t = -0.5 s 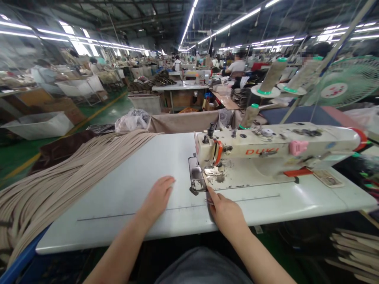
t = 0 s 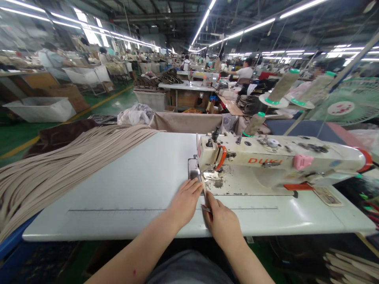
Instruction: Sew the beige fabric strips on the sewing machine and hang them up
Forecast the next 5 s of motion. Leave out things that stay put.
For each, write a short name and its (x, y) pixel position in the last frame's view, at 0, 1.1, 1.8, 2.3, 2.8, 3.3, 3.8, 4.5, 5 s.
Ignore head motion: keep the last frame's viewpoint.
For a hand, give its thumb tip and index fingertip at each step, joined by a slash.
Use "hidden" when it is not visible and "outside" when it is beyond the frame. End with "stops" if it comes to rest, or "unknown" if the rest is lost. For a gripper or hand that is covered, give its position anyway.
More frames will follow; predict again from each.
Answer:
beige fabric strip: (204, 188) (206, 200) (203, 185) (199, 166) (198, 161) (194, 160) (191, 153) (191, 162) (184, 172)
small thread snips: (207, 209) (222, 204) (221, 206) stops
left hand: (194, 195)/(204, 184) (197, 195)/(204, 184) (194, 195)/(203, 184) (193, 191)/(203, 181) (192, 186)/(203, 178) (198, 169)/(202, 168) (198, 172)/(201, 169) (196, 175)/(197, 177) (199, 186)/(201, 185)
right hand: (208, 207)/(208, 192) (222, 202)/(217, 196) (223, 203)/(217, 198) (223, 204)/(217, 198) (223, 205)/(217, 197) (224, 206)/(218, 198) stops

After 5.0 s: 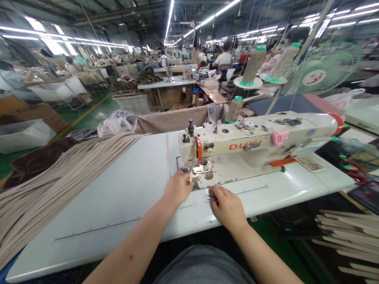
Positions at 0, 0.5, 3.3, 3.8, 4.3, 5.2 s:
beige fabric strip: (173, 172) hidden hidden hidden (197, 204) (205, 209)
beige fabric strip: hidden hidden (336, 270) outside (309, 227) (229, 198)
small thread snips: (212, 196) (212, 198) hidden hidden hidden (240, 214)
right hand: (216, 198)/(210, 192) (217, 199)/(210, 192) (364, 264)/(352, 266) outside/(374, 265) (302, 230)/(295, 234) (230, 210)/(226, 197)

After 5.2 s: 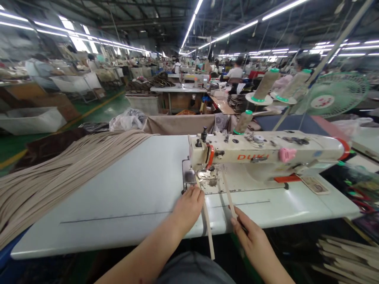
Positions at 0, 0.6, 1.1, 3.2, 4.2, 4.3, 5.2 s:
beige fabric strip: (206, 215) (201, 192) (198, 184) (187, 150) (175, 155) (171, 154) (154, 168)
beige fabric strip: (232, 207) (229, 205) (228, 207) (202, 200) (199, 189) (199, 187) (179, 181)
small thread snips: (242, 225) (237, 214) (237, 216) (212, 217) (206, 205) (201, 203) (179, 201)
left hand: (198, 197)/(202, 193) (199, 196)/(202, 192) (201, 195)/(201, 191) (194, 162)/(196, 157) (182, 164)/(178, 166) (179, 168)/(175, 169) (163, 195)/(159, 194)
right hand: (232, 218)/(228, 206) (228, 207)/(225, 199) (227, 209)/(225, 201) (207, 215)/(202, 204) (200, 202)/(198, 200) (192, 200)/(193, 203) (175, 189)/(170, 199)

